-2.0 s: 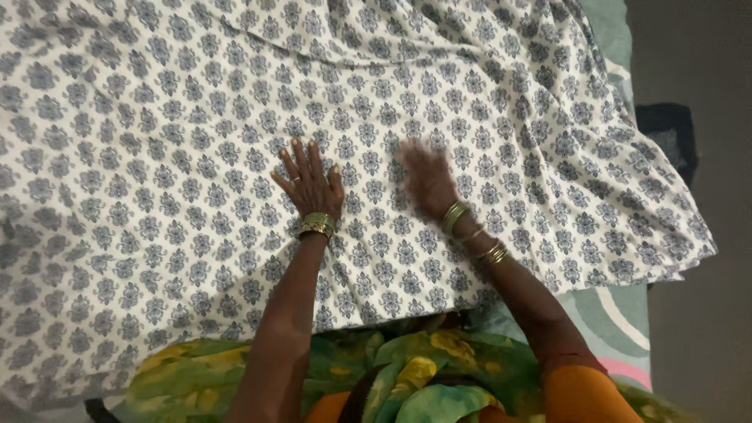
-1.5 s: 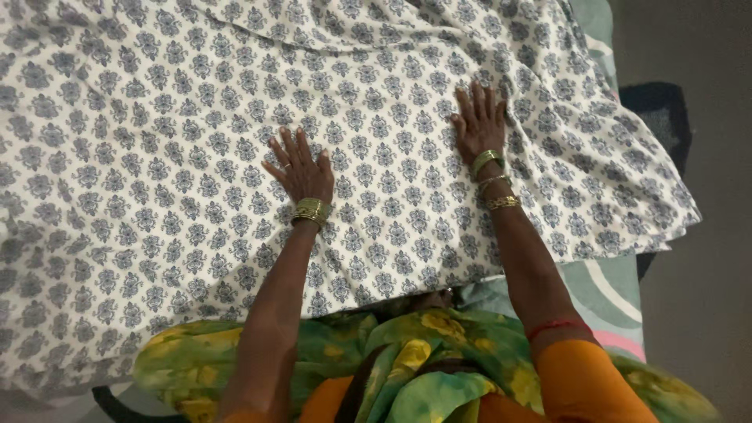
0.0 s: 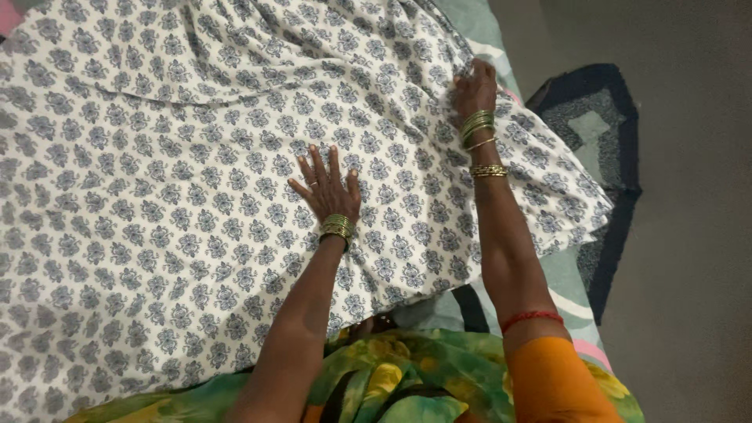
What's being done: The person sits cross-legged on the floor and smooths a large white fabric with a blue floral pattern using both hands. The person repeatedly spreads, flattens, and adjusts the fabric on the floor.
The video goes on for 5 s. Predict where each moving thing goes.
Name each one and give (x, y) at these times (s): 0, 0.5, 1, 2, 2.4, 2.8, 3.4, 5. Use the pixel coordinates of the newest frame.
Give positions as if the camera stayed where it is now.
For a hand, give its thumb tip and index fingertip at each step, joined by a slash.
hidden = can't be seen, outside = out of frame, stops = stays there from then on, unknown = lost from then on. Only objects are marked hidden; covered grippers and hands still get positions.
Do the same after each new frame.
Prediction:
left hand: (351, 170)/(329, 147) (349, 173)/(326, 150) (343, 173)/(322, 150) (341, 170)/(320, 148) (358, 180)/(329, 155) (410, 235)/(399, 201) (410, 239)/(401, 205) (386, 63)/(380, 51)
right hand: (462, 74)/(470, 60) (494, 42)/(504, 36) (401, 139)/(387, 122) (474, 177)/(492, 146) (477, 191)/(498, 164) (430, 191)/(442, 163) (422, 183)/(431, 155) (436, 168)/(435, 150)

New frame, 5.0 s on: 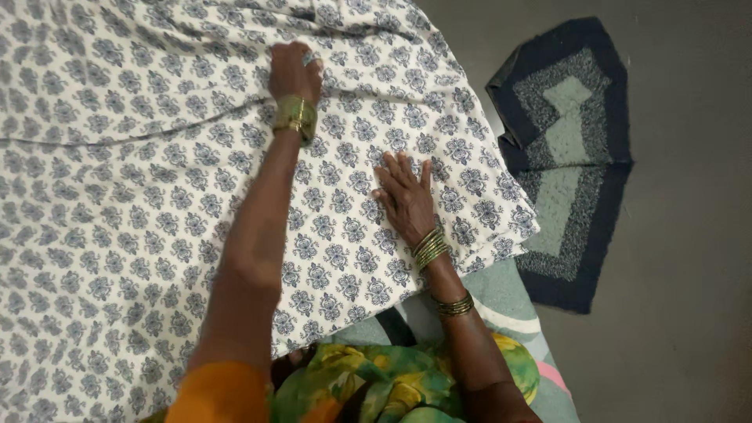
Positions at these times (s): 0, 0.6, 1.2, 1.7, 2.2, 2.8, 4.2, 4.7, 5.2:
white fabric with blue floral pattern: (223, 170) (226, 173) (220, 178) (218, 180) (218, 180) (218, 180) (218, 180) (168, 209) (178, 205)
left hand: (314, 66)/(304, 53) (315, 40)/(310, 26) unknown
right hand: (375, 190)/(375, 168) (372, 189)/(372, 171) (371, 187)/(368, 170) (371, 185)/(375, 155) (378, 184)/(382, 157) (377, 187)/(379, 159) (361, 155)/(375, 120) (415, 89)/(439, 70) (429, 64)/(447, 81)

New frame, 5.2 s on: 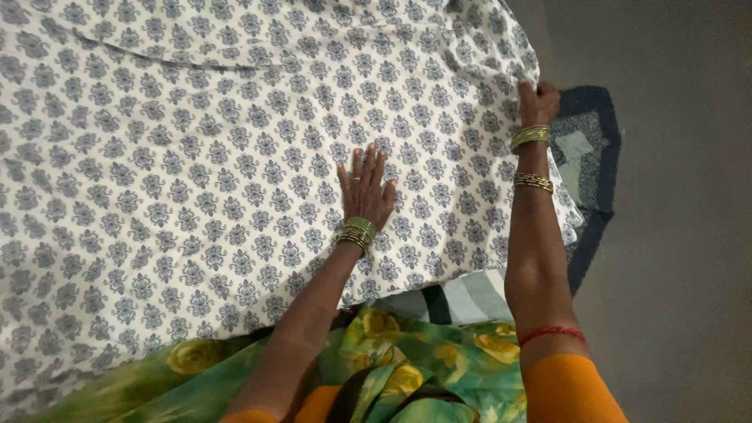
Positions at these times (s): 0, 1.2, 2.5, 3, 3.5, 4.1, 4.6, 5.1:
white fabric with blue floral pattern: (253, 129) (260, 112) (297, 151) (280, 133) (288, 149) (294, 155) (283, 155) (283, 161)
left hand: (392, 180)/(379, 150) (352, 130)/(336, 97) (305, 182)/(308, 181) (329, 165)/(333, 162) (316, 163)/(329, 157) (348, 246)/(375, 235) (360, 255)/(391, 244) (358, 254)/(386, 243)
right hand: (525, 79)/(534, 96) (568, 134)/(571, 122) (613, 120)/(615, 99) (607, 122)/(617, 108) (623, 116)/(633, 99) (594, 193)/(593, 177) (602, 187)/(609, 170) (506, 174)/(525, 152)

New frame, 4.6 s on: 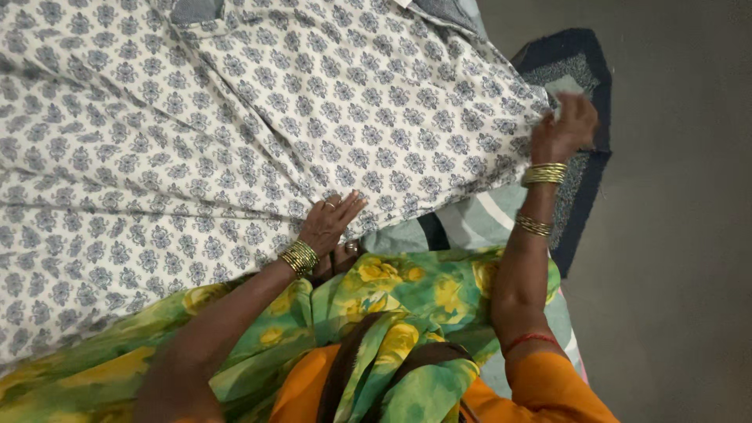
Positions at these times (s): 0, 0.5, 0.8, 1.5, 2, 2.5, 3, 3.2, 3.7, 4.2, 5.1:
white fabric with blue floral pattern: (247, 123) (248, 131) (242, 136) (222, 153) (217, 163) (210, 167) (203, 167) (204, 165) (209, 163) (211, 166) (219, 175)
left hand: (335, 215)/(363, 199) (335, 215)/(359, 199) (334, 220)/(361, 201) (311, 214)/(330, 203) (196, 178)/(204, 172) (159, 191)/(157, 175) (161, 174)/(164, 174) (160, 167)/(161, 171) (134, 143)/(139, 145) (144, 188)/(150, 176) (176, 192)/(187, 178)
right hand: (554, 116)/(557, 97) (464, 118)/(479, 93) (495, 109)/(510, 91) (352, 188)/(346, 158) (321, 215)/(312, 198) (344, 199)/(343, 192) (354, 196)/(353, 190) (357, 196)/(357, 191) (372, 178)/(372, 175) (363, 184)/(361, 175) (358, 200)/(350, 191)

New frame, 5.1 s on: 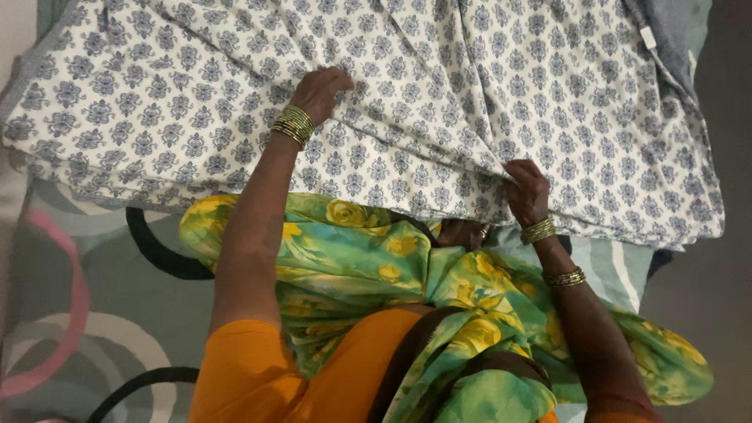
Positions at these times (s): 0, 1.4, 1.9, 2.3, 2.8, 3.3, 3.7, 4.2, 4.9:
white fabric with blue floral pattern: (388, 94) (406, 99) (411, 93) (391, 87) (388, 83) (388, 85) (387, 80) (385, 81) (379, 93)
left hand: (335, 93)/(352, 84) (350, 150)/(351, 156) (356, 175)/(356, 174) (341, 170)/(345, 176) (344, 171)/(347, 174) (378, 133)/(372, 133) (378, 165)/(367, 92) (376, 166)/(365, 93) (309, 95)/(305, 79)
right hand: (506, 177)/(505, 165) (508, 182)/(506, 176) (495, 213)/(488, 199) (442, 184)/(439, 166) (501, 155)/(513, 128) (516, 104)/(523, 99) (525, 88)/(520, 102) (493, 89)/(507, 68) (355, 162)/(350, 132)

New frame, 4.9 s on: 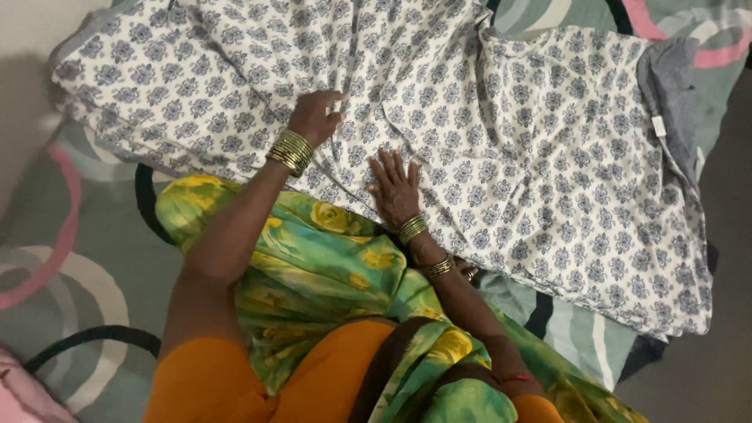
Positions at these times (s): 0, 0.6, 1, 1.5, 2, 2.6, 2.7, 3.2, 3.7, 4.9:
white fabric with blue floral pattern: (405, 129) (390, 135) (380, 113) (357, 89) (340, 67) (333, 57) (335, 59) (326, 60) (256, 34) (255, 60)
left hand: (342, 114)/(342, 99) (296, 85)/(272, 66) (286, 73)/(243, 54) (271, 50)/(221, 40) (252, 44)/(223, 30) (247, 35)/(215, 31) (241, 36)/(211, 27) (238, 26)/(208, 14) outside (45, 67)/(44, 72)
right hand: (366, 185)/(370, 157) (354, 195)/(357, 164) (341, 171)/(342, 143) (302, 118)/(300, 98) (284, 82)/(281, 76) (263, 73)/(258, 68) (257, 48)/(254, 44) outside outside (23, 56)/(32, 45)

